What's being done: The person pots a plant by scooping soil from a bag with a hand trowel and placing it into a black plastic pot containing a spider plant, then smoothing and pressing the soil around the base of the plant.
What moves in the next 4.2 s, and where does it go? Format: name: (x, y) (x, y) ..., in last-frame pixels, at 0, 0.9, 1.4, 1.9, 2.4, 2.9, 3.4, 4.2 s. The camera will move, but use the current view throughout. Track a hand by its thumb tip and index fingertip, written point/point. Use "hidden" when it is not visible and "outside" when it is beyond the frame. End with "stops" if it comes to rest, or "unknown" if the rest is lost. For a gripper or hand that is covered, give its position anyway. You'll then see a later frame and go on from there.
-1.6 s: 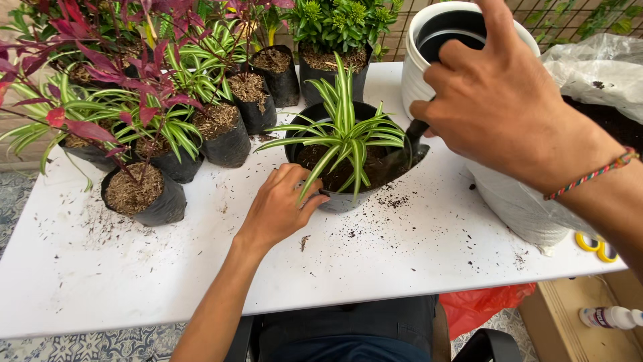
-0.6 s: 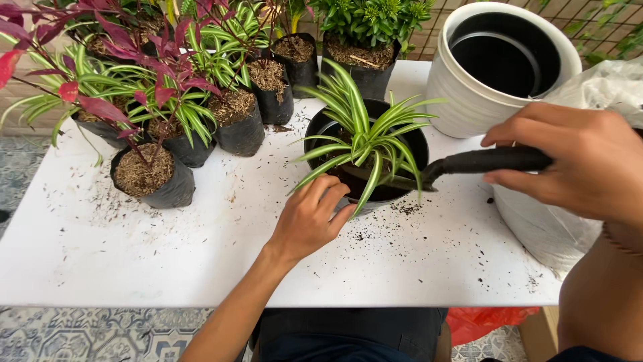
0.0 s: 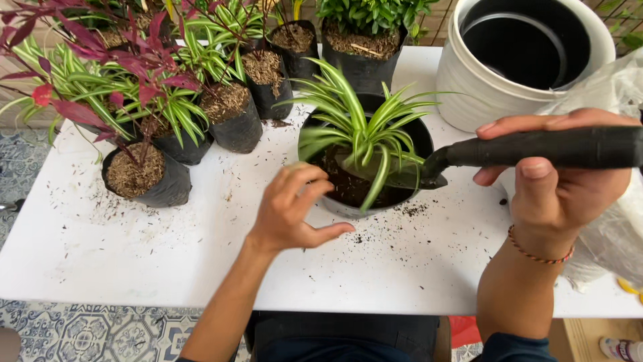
black-handled hand trowel: (447, 158) (426, 149) (448, 143) (444, 142) (449, 136) (441, 149) (451, 148) (445, 166)
black pot with spider plant: (366, 158) (364, 153) (362, 154) (355, 152) (353, 152) (357, 145) (357, 147) (352, 150)
left hand: (355, 223)/(333, 187) (348, 214)/(319, 189) (352, 219)/(328, 190) (347, 212)/(322, 180) (343, 208)/(307, 197) (346, 202)/(342, 176) (342, 198)/(323, 186) (335, 196)/(325, 187)
right hand: (529, 157)/(553, 133) (476, 112)/(483, 97) (546, 94)/(542, 66) (519, 113)/(524, 66) (525, 115)/(528, 85) (452, 146)/(515, 110) (479, 125)/(526, 94) (474, 165)/(466, 160)

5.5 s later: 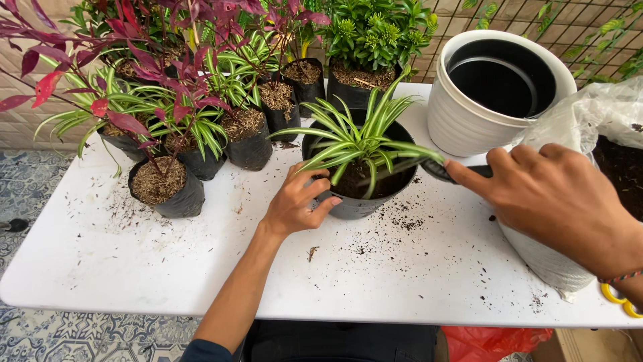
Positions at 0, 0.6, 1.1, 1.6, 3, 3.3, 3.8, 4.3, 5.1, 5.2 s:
black-handled hand trowel: (434, 169) (432, 175) (444, 162) (437, 169) (427, 171) (428, 171) (431, 171) (438, 164) (443, 176) (445, 177)
left hand: (339, 199)/(326, 190) (355, 206)/(346, 191) (354, 207)/(350, 194) (337, 196)/(332, 193) (344, 191)/(330, 190) (355, 200)/(329, 197) (344, 193)/(344, 195) (357, 197)/(353, 200) (359, 205)/(368, 205) (357, 202)/(366, 201)
right hand: (511, 171)/(453, 157) (512, 183)/(450, 168) (535, 186)/(462, 164) (523, 183)/(454, 171) (453, 193)/(449, 169) (457, 193)/(457, 182) (460, 191)/(457, 166) (472, 177)/(468, 171) (478, 204)/(465, 183) (474, 207)/(467, 184)

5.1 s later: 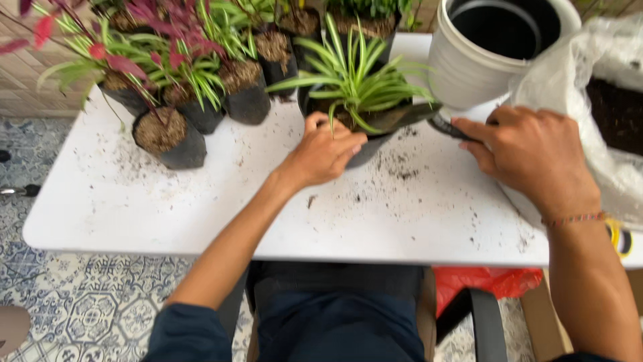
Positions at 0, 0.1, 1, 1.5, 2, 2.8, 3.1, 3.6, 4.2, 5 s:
black-handled hand trowel: (436, 119) (439, 120) (440, 118) (423, 120) (433, 109) (441, 120) (439, 135) (426, 144) (418, 122) (425, 122)
left hand: (355, 151)/(363, 152) (352, 148)/(361, 147) (343, 146)/(347, 149) (350, 146)/(350, 146) (336, 144)/(339, 148) (323, 117)/(309, 133) (344, 154)/(336, 147) (332, 148)/(336, 141) (344, 146)/(334, 142) (342, 150)/(337, 146)
right hand: (469, 144)/(458, 125) (466, 148)/(460, 126) (472, 137)/(468, 118) (463, 136)/(455, 116) (470, 126)/(471, 112) (470, 141)/(469, 125) (464, 154)/(467, 142) (448, 162)/(453, 151) (444, 143)/(441, 120) (455, 152)/(445, 126)

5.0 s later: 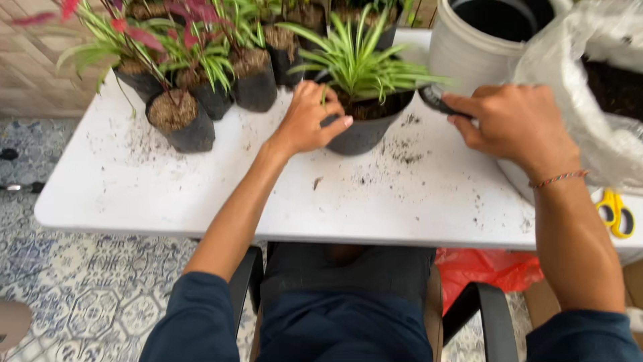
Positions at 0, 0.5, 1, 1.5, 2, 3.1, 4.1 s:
black-handled hand trowel: (427, 96) (411, 100) (442, 93) (442, 79) (437, 83) (447, 83) (470, 128)
left hand: (348, 123)/(342, 123) (346, 118)/(343, 123) (354, 121)/(350, 126) (332, 124)/(341, 129) (325, 116)/(325, 120) (326, 121)/(319, 94) (372, 170)/(372, 157)
right hand: (457, 123)/(447, 99) (436, 118)/(430, 101) (475, 120)/(464, 101) (474, 87)/(469, 89) (467, 100)/(456, 84) (476, 100)/(468, 86) (461, 157)/(467, 147)

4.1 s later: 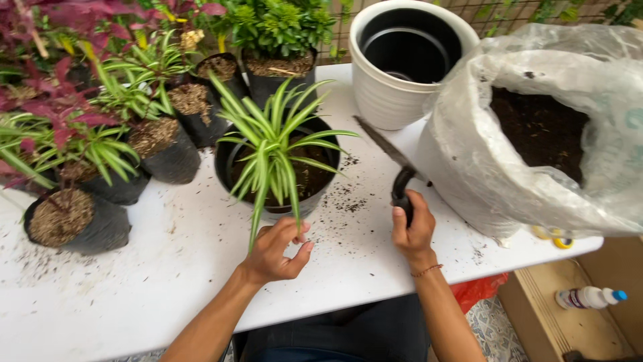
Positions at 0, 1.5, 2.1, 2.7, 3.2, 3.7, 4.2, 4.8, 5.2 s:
black-handled hand trowel: (403, 173) (571, 138) (578, 140) (579, 142) (566, 147) (565, 156) (561, 158) (570, 164) (579, 156)
left hand: (310, 243)/(306, 230) (481, 167)/(490, 154) (468, 168)/(489, 150) (468, 173)/(484, 152) (475, 170)/(486, 154) (472, 167)/(484, 153) (475, 165)/(486, 153) (474, 165)/(483, 153) (471, 157)/(484, 153)
right hand: (400, 205)/(404, 192) (561, 168)/(584, 167) (583, 175)/(594, 175) (584, 181)/(595, 170) (580, 176)/(583, 162) (582, 180)/(585, 174) (585, 188)/(588, 173) (599, 189)/(593, 168) (619, 175)/(629, 153)

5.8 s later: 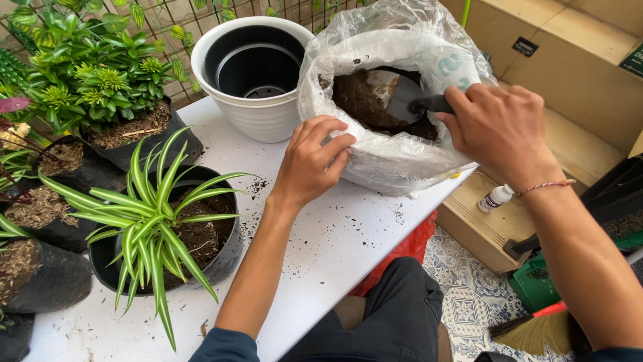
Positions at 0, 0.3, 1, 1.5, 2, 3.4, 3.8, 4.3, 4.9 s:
black-handled hand trowel: (416, 106) (431, 109) (315, 169) (273, 186) (235, 192) (213, 191) (199, 200) (204, 194) (183, 209)
left hand: (342, 149)/(350, 143) (346, 157)/(349, 143) (270, 287)/(267, 280) (184, 282)/(160, 249) (201, 281)/(174, 264) (191, 286)/(117, 268) (185, 288)/(115, 276) (183, 289)/(111, 284) (175, 294)/(156, 291)
right hand: (436, 108)/(461, 106) (464, 113)/(485, 104) (342, 152)/(346, 129) (285, 170)/(282, 143) (263, 165)/(237, 135) (230, 124)/(256, 117) (200, 147)/(215, 139) (217, 138)/(224, 120) (195, 151)/(211, 140)

